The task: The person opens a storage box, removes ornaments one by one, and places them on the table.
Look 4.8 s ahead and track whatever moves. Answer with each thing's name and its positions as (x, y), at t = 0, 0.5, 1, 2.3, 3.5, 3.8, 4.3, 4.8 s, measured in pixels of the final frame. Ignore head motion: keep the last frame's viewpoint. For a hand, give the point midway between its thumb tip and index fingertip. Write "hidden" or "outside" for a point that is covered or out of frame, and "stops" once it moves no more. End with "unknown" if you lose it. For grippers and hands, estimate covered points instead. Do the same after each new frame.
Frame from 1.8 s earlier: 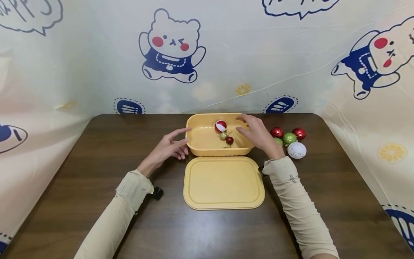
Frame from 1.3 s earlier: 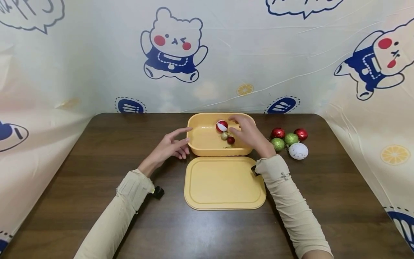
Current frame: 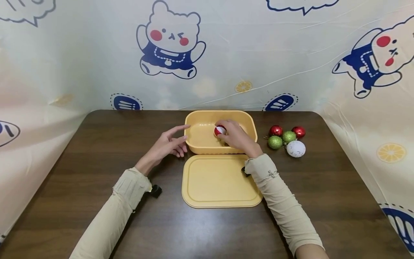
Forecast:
red and white ball ornament: (220, 132) (220, 132) (220, 131) (229, 123) (247, 126) (252, 126) (258, 123) (273, 126)
right hand: (210, 130) (210, 130) (210, 130) (219, 122) (238, 124) (243, 125) (250, 122) (265, 124)

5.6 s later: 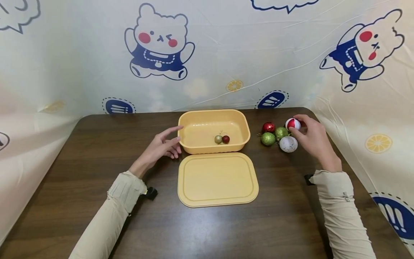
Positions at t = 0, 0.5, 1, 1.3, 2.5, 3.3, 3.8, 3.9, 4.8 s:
red and white ball ornament: (293, 126) (298, 131) (296, 134) (295, 135) stops
right hand: (287, 124) (294, 129) (291, 132) (290, 133) (290, 127) (275, 120) (260, 121) (254, 120) (227, 122)

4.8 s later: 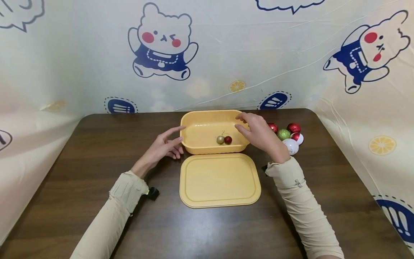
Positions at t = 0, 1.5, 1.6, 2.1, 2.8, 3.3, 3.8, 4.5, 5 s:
small dark red ball ornament: (228, 140) (228, 142) (228, 142) (228, 141) (229, 141) (233, 137) (237, 131) (244, 124) (255, 120)
small gold ball ornament: (221, 140) (221, 140) (221, 140) (221, 140) (221, 140) (221, 141) (229, 137) (240, 132) (233, 131)
right hand: (230, 123) (221, 144) (220, 144) (220, 142) (220, 141) (224, 136) (229, 130) (236, 123) (249, 119)

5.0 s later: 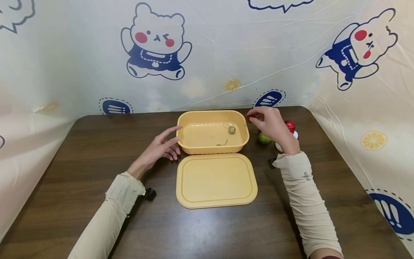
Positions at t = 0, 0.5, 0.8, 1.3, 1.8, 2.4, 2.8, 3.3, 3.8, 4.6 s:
small dark red ball ornament: (249, 118) (269, 118) (275, 126) (274, 136) (250, 152) stops
right hand: (243, 118) (263, 117) (268, 124) (269, 130) (265, 133) (262, 131) (253, 129) (237, 126) (226, 127) (211, 141)

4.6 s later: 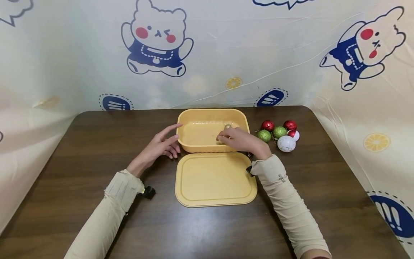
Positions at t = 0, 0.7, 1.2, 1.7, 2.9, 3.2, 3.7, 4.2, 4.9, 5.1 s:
small gold ornament with hanging loop: hidden hidden (219, 142) (220, 139) (221, 130) (223, 130) (237, 129) (250, 130) (260, 130) (261, 132)
right hand: (212, 140) (211, 142) (212, 142) (212, 138) (214, 130) (217, 130) (230, 130) (242, 129) (253, 130) (253, 132)

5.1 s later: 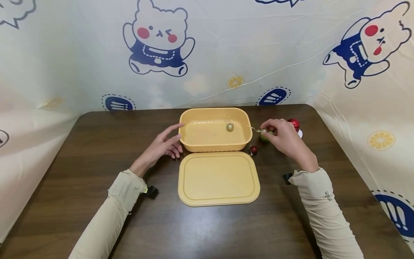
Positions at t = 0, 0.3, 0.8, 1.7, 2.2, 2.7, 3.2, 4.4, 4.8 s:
small gold ornament with hanging loop: (263, 132) (264, 133) (270, 138) (272, 144) stops
right hand: (256, 131) (257, 133) (264, 138) (267, 138) (264, 133) (246, 127) (232, 123) (218, 131) (218, 134)

